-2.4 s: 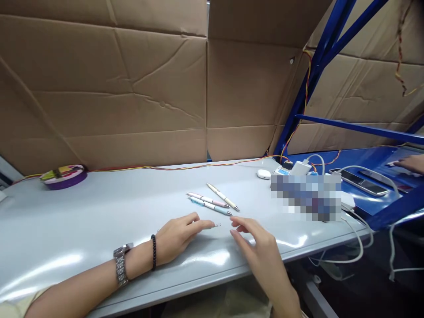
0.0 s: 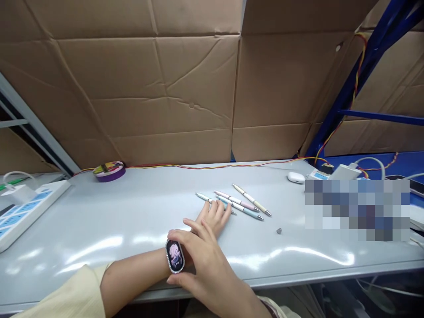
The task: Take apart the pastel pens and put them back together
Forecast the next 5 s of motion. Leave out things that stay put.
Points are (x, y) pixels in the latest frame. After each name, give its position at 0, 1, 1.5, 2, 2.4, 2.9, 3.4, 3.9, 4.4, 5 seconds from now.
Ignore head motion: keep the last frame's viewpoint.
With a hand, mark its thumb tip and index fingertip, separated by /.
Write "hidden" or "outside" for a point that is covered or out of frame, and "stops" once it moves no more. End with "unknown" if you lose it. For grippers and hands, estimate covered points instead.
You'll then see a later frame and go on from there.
blue and white pen: (241, 209) (237, 201) (233, 240) (228, 235) (231, 234) (229, 234) (228, 233) (230, 233) (229, 231) (218, 227)
silver cone pen tip: (261, 219) hidden hidden hidden hidden (251, 238) (248, 237) (251, 237) (253, 235) (277, 234)
left hand: (218, 215)/(236, 206) (218, 203)/(220, 195) (246, 247)/(244, 240) (243, 246)/(239, 240) (240, 242)/(237, 241) (243, 240)/(240, 237) (238, 236)/(239, 236) (239, 238)/(241, 237) (234, 235)/(245, 233) (232, 230)/(240, 234)
right hand: (167, 283)/(165, 239) (260, 209)/(258, 211) (248, 238)/(250, 256) (244, 234)/(248, 252) (243, 232)/(248, 248) (245, 235)/(248, 247) (250, 232)/(255, 252) (243, 237)/(243, 234) (251, 236)/(245, 234) (277, 231)/(273, 241)

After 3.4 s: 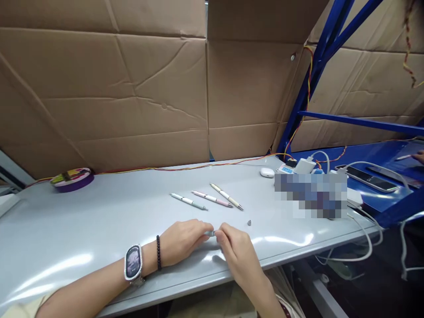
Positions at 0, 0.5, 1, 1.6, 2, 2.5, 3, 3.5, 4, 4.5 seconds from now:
blue and white pen: (200, 232) (202, 231) (200, 230) (189, 227) (179, 209) (182, 209) (184, 206) stops
pink and white pen: (212, 199) (212, 199) (212, 199) (212, 199) (212, 199) (212, 199) (209, 196) (199, 241) (191, 236) (189, 237)
silver cone pen tip: (215, 233) (219, 233) (220, 231) (239, 227) (237, 227) stops
silver cone pen tip: (231, 206) (231, 206) (231, 206) (231, 206) (231, 206) (231, 206) (226, 220) (219, 242) (219, 238) (219, 237)
left hand: (208, 234)/(211, 234) (208, 236)/(213, 234) (204, 233)/(215, 230) (201, 229)/(211, 232) (197, 209)/(196, 210) (192, 206)/(195, 201) (195, 205)/(193, 201) (211, 247)/(213, 244) (210, 239)/(211, 240) (210, 239)/(207, 241)
right hand: (218, 228)/(224, 247) (213, 234)/(214, 231) (220, 232)/(215, 231) (242, 224)/(239, 234) (239, 226)/(241, 230) (242, 211)/(237, 210) (231, 201)/(229, 205) (226, 239)/(222, 249) (216, 239)/(216, 240) (214, 240)/(215, 236)

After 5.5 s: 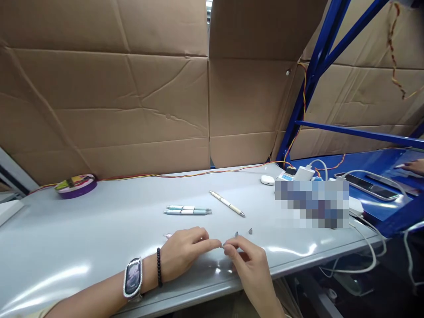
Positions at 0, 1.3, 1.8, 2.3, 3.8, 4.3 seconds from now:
pink and white pen: (193, 240) (186, 219) (186, 216) stops
cream and white pen: (227, 203) (227, 203) (226, 204) (207, 240) (196, 243) (197, 243)
silver cone pen tip: (224, 246) (240, 234) stops
silver cone pen tip: (243, 215) (243, 215) (236, 225) (226, 240) (223, 246) (223, 246)
left hand: (204, 243)/(220, 245) (199, 218)/(204, 222) (194, 215)/(202, 216) (209, 245)/(214, 241) (213, 248)/(216, 247) (213, 248)/(217, 247)
right hand: (226, 244)/(222, 253) (247, 235)/(236, 232) (243, 209)/(246, 214) (230, 240)/(228, 246) (217, 245)/(222, 252) (223, 249)/(219, 252)

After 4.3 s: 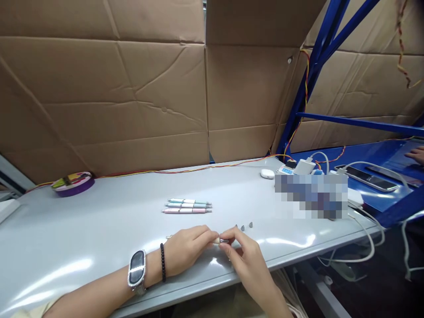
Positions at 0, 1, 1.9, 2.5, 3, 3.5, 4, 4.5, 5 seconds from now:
cream and white pen: (197, 238) (196, 235) (187, 214) stops
silver cone pen tip: (224, 240) (227, 236) (257, 223) (252, 229) stops
left hand: (213, 243)/(218, 241) (203, 237)/(222, 235) (201, 214)/(205, 213) (209, 244)/(212, 245) (215, 279)/(207, 278) (212, 290)/(189, 291) (208, 268)/(198, 281) (191, 245)/(195, 249) (188, 223)/(193, 218)
right hand: (224, 243)/(219, 246) (228, 237)/(223, 237) (258, 228)/(256, 225) (259, 237)/(254, 225) (225, 265)/(216, 266) (212, 264)/(201, 273) (210, 264)/(203, 262) (237, 236)/(232, 230) (254, 228)/(247, 218)

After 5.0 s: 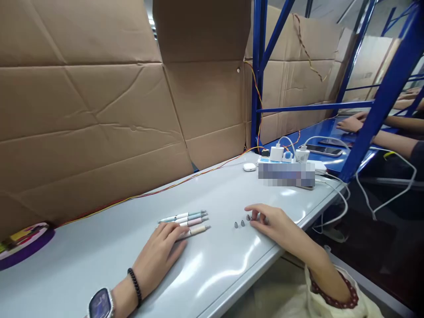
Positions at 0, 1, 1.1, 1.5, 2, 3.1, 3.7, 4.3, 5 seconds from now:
cream and white pen: (184, 234) (184, 255) (184, 256) (184, 258) (183, 257) (183, 258) stops
silver cone pen tip: (252, 221) (222, 237) (218, 241) (214, 246) (210, 247) (210, 247) (211, 249) stops
left hand: (185, 241)/(190, 233) (178, 258)/(191, 246) (177, 260)/(194, 244) (176, 263)/(192, 253) (177, 261)/(192, 252) (179, 257)/(195, 253) (184, 268)/(190, 257) (181, 262)/(190, 260) (183, 264)/(191, 258)
right hand: (253, 221)/(244, 213) (220, 239)/(216, 238) (219, 243)/(215, 243) (217, 250)/(212, 249) (211, 251)/(207, 250) (212, 247)/(208, 253) (210, 248)/(218, 263) (210, 250)/(213, 262) (210, 257)/(212, 258)

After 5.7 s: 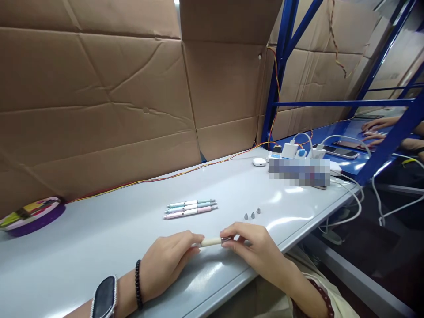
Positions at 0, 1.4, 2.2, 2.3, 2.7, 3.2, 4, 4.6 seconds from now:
pink and white pen: (190, 213) (190, 213) (190, 213) (190, 213) (194, 219) (199, 232) (198, 239) (197, 241)
cream and white pen: (195, 245) (211, 260) (240, 194) (241, 193) stops
silver cone pen tip: (246, 216) (246, 216) (246, 216) (246, 216) (246, 216) (246, 215) (229, 231) (227, 233)
silver cone pen tip: (225, 238) (237, 243) (262, 195) (262, 198) stops
left hand: (195, 247)/(203, 243) outside/(185, 302) (192, 238)/(201, 212) (193, 238)/(199, 211) (191, 238)/(198, 212) (194, 234)/(200, 234) (195, 240)/(203, 239) (195, 242)/(203, 242)
right hand: (223, 242)/(221, 242) (225, 252)/(240, 259) (257, 195)/(254, 192) (255, 198)/(251, 195) (245, 212)/(243, 207) (251, 215)/(244, 214) (229, 235)/(225, 231) (227, 233)/(226, 243)

